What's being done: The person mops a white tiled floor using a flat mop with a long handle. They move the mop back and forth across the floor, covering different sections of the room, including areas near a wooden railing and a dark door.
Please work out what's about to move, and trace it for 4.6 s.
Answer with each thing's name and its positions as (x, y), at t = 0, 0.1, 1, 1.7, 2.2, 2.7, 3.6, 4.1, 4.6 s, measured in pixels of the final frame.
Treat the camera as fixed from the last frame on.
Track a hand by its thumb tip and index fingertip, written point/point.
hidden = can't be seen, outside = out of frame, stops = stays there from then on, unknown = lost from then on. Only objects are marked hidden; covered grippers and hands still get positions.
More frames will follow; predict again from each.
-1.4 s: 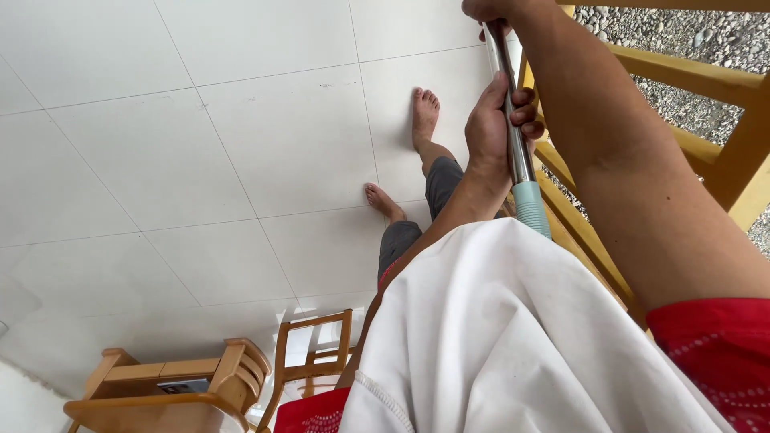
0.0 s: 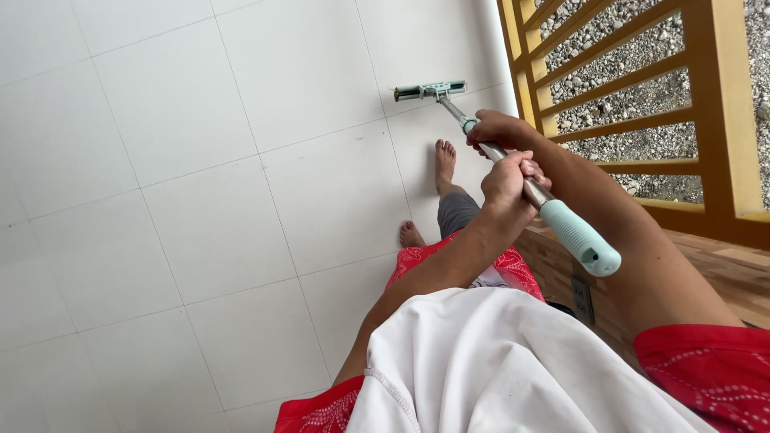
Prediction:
mint-green flat mop with long metal handle: (469, 124) (468, 97) (477, 1) (479, 123) (466, 196) (469, 110) (454, 178) (391, 239) (413, 188)
left hand: (528, 154)/(519, 160) (524, 133)/(515, 140) (491, 68)/(505, 76) (498, 192)/(496, 190) (501, 258)/(498, 264) (485, 165)/(483, 174) (449, 255)/(442, 257) (370, 319)/(368, 313) (390, 256)/(387, 254)
right hand: (467, 142)/(477, 117) (464, 118)/(477, 96) (484, 33)/(482, 5) (481, 155)/(489, 126) (468, 217)/(477, 192) (464, 127)/(467, 110) (443, 205)/(463, 184) (380, 249)/(408, 232) (406, 202)/(422, 183)

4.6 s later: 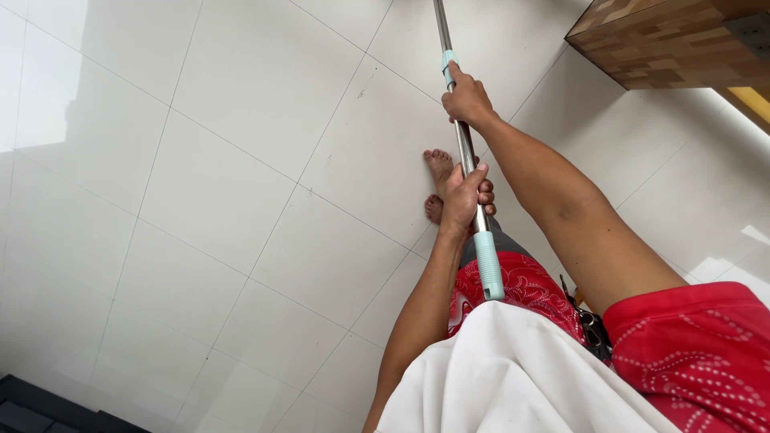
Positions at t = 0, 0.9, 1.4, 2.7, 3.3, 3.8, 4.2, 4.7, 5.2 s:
mint-green flat mop with long metal handle: (450, 69) (473, 131) (397, 209) (341, 213) (432, 240) (467, 222) (482, 208) (409, 271) (393, 281)
left hand: (487, 161)/(481, 162) (447, 237)/(438, 222) (369, 307)/(364, 306) (315, 295)/(316, 296) (399, 314)/(400, 311) (459, 257)/(450, 262) (443, 290)/(441, 287) (388, 349)/(384, 336) (399, 341)/(397, 333)
right hand: (454, 91)/(452, 56) (457, 161)/(484, 131) (384, 226)/(412, 198) (332, 227)/(364, 196) (421, 237)/(438, 220) (481, 193)/(481, 182) (463, 217)/(474, 204) (393, 276)/(414, 259) (400, 258)/(401, 253)

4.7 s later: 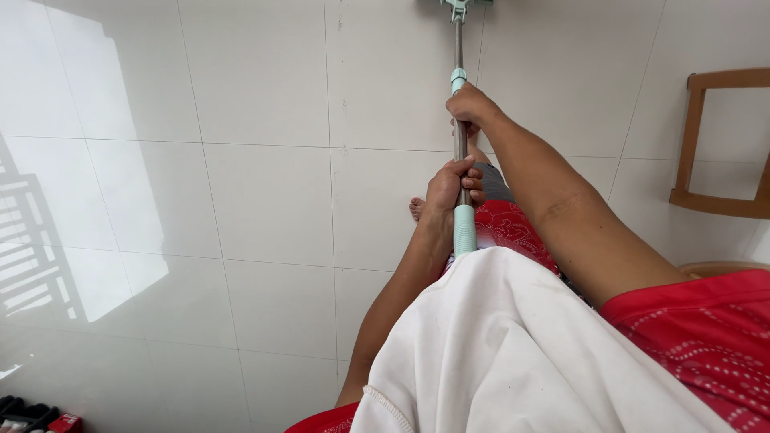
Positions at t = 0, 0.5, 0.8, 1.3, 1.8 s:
mint-green flat mop with long metal handle: (458, 82) (437, 57) (403, 35) (281, 228) (366, 366)
left hand: (476, 161)/(467, 160) (473, 99)/(468, 102) (459, 52)/(453, 54) (294, 228)/(316, 211) (351, 350)/(362, 345)
right hand: (450, 117)/(465, 98) (436, 50)/(437, 55) (390, 17)/(383, 34) (294, 220)/(295, 215) (371, 343)/(378, 342)

